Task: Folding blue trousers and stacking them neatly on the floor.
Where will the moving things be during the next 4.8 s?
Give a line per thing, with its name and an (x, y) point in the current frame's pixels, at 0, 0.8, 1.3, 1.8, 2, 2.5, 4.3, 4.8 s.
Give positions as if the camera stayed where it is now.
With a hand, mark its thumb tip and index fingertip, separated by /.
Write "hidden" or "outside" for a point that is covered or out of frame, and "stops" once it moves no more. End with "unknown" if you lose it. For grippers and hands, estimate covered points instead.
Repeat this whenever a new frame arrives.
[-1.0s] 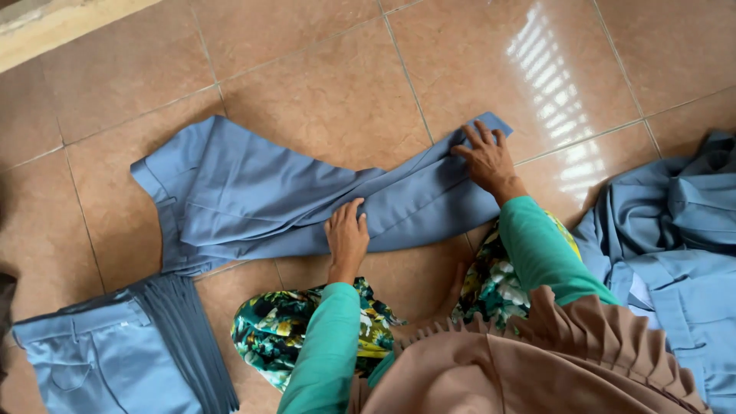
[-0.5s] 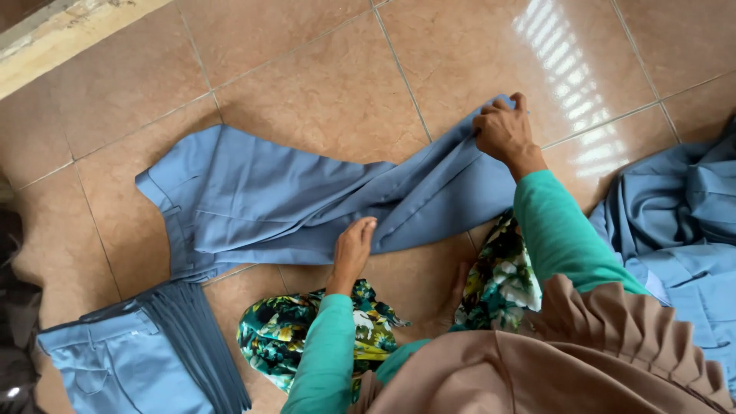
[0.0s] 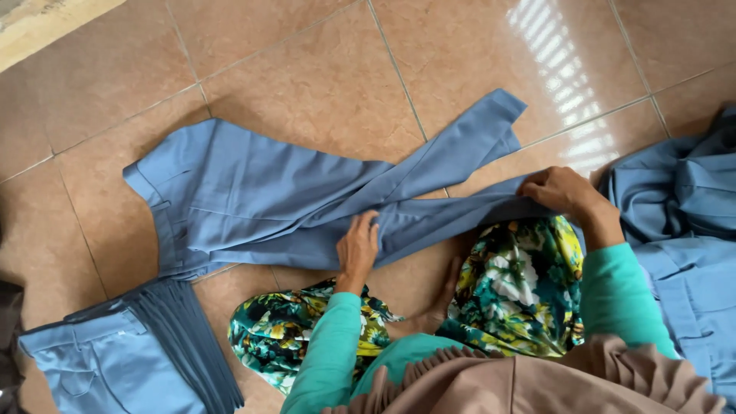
blue trousers: (322, 207) (329, 199) (330, 205) (330, 207) (330, 205) (322, 210) (392, 178) (396, 169)
left hand: (375, 228)/(375, 215) (317, 217)/(333, 214) (353, 222)/(352, 204) (338, 226)/(340, 220) (347, 254)/(344, 241) (352, 268)/(355, 252) (432, 227)/(429, 221) (409, 225)/(413, 207)
right hand: (525, 188)/(521, 195) (517, 140)/(516, 142) (496, 141)/(485, 135) (501, 141)/(504, 137) (528, 194)/(526, 190) (541, 216)/(521, 200) unknown

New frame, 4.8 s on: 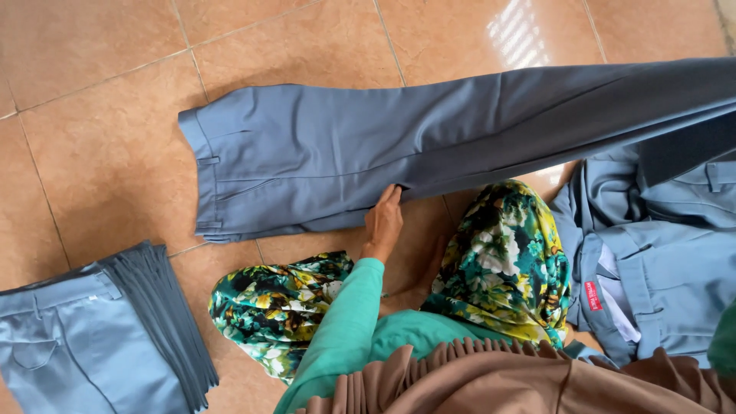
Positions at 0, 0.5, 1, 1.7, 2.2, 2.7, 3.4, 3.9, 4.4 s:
blue trousers: (385, 149) (365, 163) (190, 53) (299, 172) (312, 170) (341, 170) (318, 168) (324, 167) (346, 167)
left hand: (395, 205)/(400, 188) (351, 196)/(352, 185) (69, 163)/(47, 134) (281, 201)/(282, 188) (347, 191)/(332, 172) (422, 185)/(423, 179) (352, 199)/(348, 165) (330, 211)/(306, 190) (318, 218)/(331, 230)

